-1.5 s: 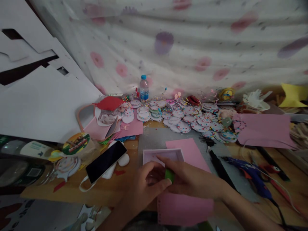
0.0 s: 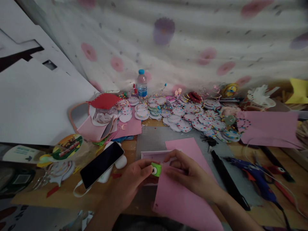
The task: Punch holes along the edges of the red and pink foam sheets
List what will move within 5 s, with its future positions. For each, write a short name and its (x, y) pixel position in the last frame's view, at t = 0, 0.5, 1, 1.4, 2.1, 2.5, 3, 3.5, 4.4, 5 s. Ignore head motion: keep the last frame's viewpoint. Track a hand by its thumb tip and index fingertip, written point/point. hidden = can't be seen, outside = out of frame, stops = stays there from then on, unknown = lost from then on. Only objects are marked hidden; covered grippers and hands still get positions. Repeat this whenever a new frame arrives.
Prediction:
small green hole punch: (156, 169) (159, 176) (157, 177) (157, 175) (155, 173) (155, 172) (156, 166) (156, 162) (156, 169) (155, 169)
pink foam sheet with perforated edge: (183, 200) (180, 206) (181, 205) (182, 202) (182, 203) (182, 202) (180, 201) (190, 199) (190, 196) (182, 198)
left hand: (154, 167)/(160, 164) (162, 186)/(161, 169) (161, 189)/(158, 170) (161, 186)/(157, 169) (160, 180)/(158, 168) (160, 178)/(159, 168) (161, 171)/(161, 162) (157, 169)/(160, 158) (158, 171)/(161, 163) (161, 176)/(159, 163)
right hand: (166, 169)/(165, 164) (165, 174)/(161, 167) (166, 175)/(165, 169) (169, 173)/(172, 181) (166, 174)/(168, 181) (167, 171)/(168, 177) (156, 174)/(148, 163) (175, 166)/(182, 175) (175, 166)/(183, 176) (169, 165)/(175, 175)

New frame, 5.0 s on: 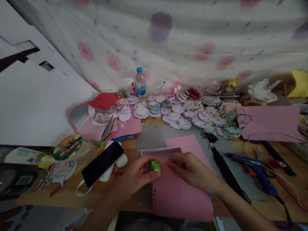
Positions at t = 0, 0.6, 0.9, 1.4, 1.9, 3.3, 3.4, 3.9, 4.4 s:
small green hole punch: (155, 167) (153, 165) (152, 161) (156, 164) (157, 168) (153, 157) (154, 163) stops
pink foam sheet with perforated edge: (182, 194) (185, 191) (189, 190) (190, 192) (183, 193) (181, 190) (184, 190) (186, 194) (183, 192)
left hand: (161, 173)/(159, 161) (158, 170)/(156, 160) (148, 156)/(156, 160) (156, 163)/(161, 160) (163, 177)/(160, 163) (156, 164)/(157, 152) (157, 169)/(159, 156) (149, 158)/(159, 160) (152, 160)/(158, 160)
right hand: (169, 163)/(176, 173) (174, 160)/(183, 171) (175, 161)/(183, 173) (173, 161)/(181, 172) (171, 164)/(177, 175) (175, 158)/(177, 164) (179, 158)/(184, 165) (171, 159)/(175, 168) (166, 163)/(171, 170)

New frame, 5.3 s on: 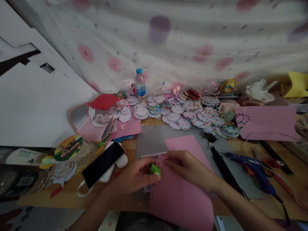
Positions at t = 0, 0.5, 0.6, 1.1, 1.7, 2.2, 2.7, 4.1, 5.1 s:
small green hole punch: (155, 171) (156, 170) (156, 170) (156, 169) (156, 169) (151, 168) (150, 166) (150, 159) (151, 165)
pink foam sheet with perforated edge: (181, 198) (182, 198) (182, 198) (181, 198) (181, 197) (172, 188) (164, 189) (171, 187) (179, 185)
left hand: (159, 177)/(162, 162) (161, 180)/(162, 164) (161, 181)/(162, 164) (161, 179)/(162, 164) (162, 176)/(162, 164) (156, 173)/(155, 162) (155, 172)/(154, 164) (154, 166)/(156, 155) (154, 170)/(158, 159)
right hand: (165, 161)/(168, 169) (164, 163)/(164, 170) (165, 163)/(163, 170) (165, 163)/(164, 169) (164, 162)/(163, 169) (184, 160)/(172, 156) (164, 189)/(159, 148) (171, 159)/(171, 162) (171, 162)/(166, 162)

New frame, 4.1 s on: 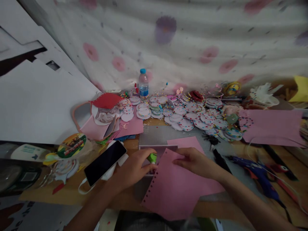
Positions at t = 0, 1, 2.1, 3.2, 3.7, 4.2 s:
small green hole punch: (153, 158) (154, 165) (154, 166) (152, 164) (154, 165) (151, 167)
pink foam sheet with perforated edge: (173, 187) (182, 186) (173, 192) (178, 188) (183, 180) (181, 183)
left hand: (157, 166)/(159, 155) (158, 170)/(161, 159) (160, 173)/(158, 171) (153, 170)/(156, 161) (155, 163)/(159, 166) (156, 174)/(156, 173)
right hand: (174, 160)/(174, 163) (174, 162)/(169, 163) (170, 169)/(166, 154) (184, 160)/(191, 166) (179, 161)/(176, 162) (177, 163)/(169, 158)

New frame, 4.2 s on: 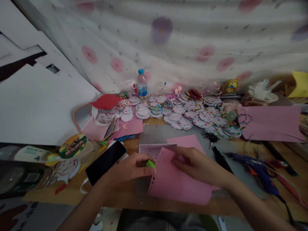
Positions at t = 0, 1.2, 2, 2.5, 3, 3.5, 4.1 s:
small green hole punch: (151, 165) (152, 166) (155, 156) (155, 162) (156, 163) (157, 164) (154, 163)
pink foam sheet with perforated edge: (180, 180) (173, 191) (188, 176) (186, 180) (185, 183) (180, 183) (179, 179)
left hand: (155, 172)/(156, 171) (158, 169)/(157, 172) (156, 148)/(159, 156) (157, 155)/(157, 162) (158, 158)/(158, 164) (158, 160)/(160, 164) (160, 167)/(159, 166)
right hand: (176, 160)/(168, 156) (171, 156)/(175, 165) (178, 150)/(185, 158) (174, 152)/(178, 161) (173, 154)/(176, 162) (172, 152)/(174, 160) (173, 152)/(170, 155)

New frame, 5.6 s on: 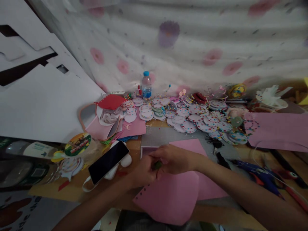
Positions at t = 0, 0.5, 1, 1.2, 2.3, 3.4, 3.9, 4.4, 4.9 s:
small green hole punch: (157, 166) (158, 160) (157, 169) (154, 165) (138, 152) (146, 151) stops
pink foam sheet with perforated edge: (169, 194) (169, 184) (186, 199) (172, 203) (172, 169) (182, 185) (176, 186) (169, 194) (169, 191)
shallow white box: (150, 153) (150, 153) (171, 173) (170, 169) (164, 136) stops
black utility knife: (223, 162) (223, 162) (223, 162) (223, 162) (223, 162) (230, 175) (214, 182) (164, 168) (179, 177)
left hand: (167, 174)/(170, 164) (164, 166)/(162, 165) (161, 182)/(165, 169) (157, 173)/(162, 159) (140, 155)/(141, 149) (163, 189)/(170, 173) (157, 196)/(164, 181) (153, 192)/(157, 175) (154, 194)/(155, 174)
right hand: (159, 172)/(152, 169) (176, 163)/(174, 156) (199, 186)/(198, 185) (197, 195)/(191, 179) (196, 167)/(187, 159) (227, 179)/(236, 173) (214, 187)/(210, 171) (169, 173)/(158, 161) (183, 181)/(174, 170)

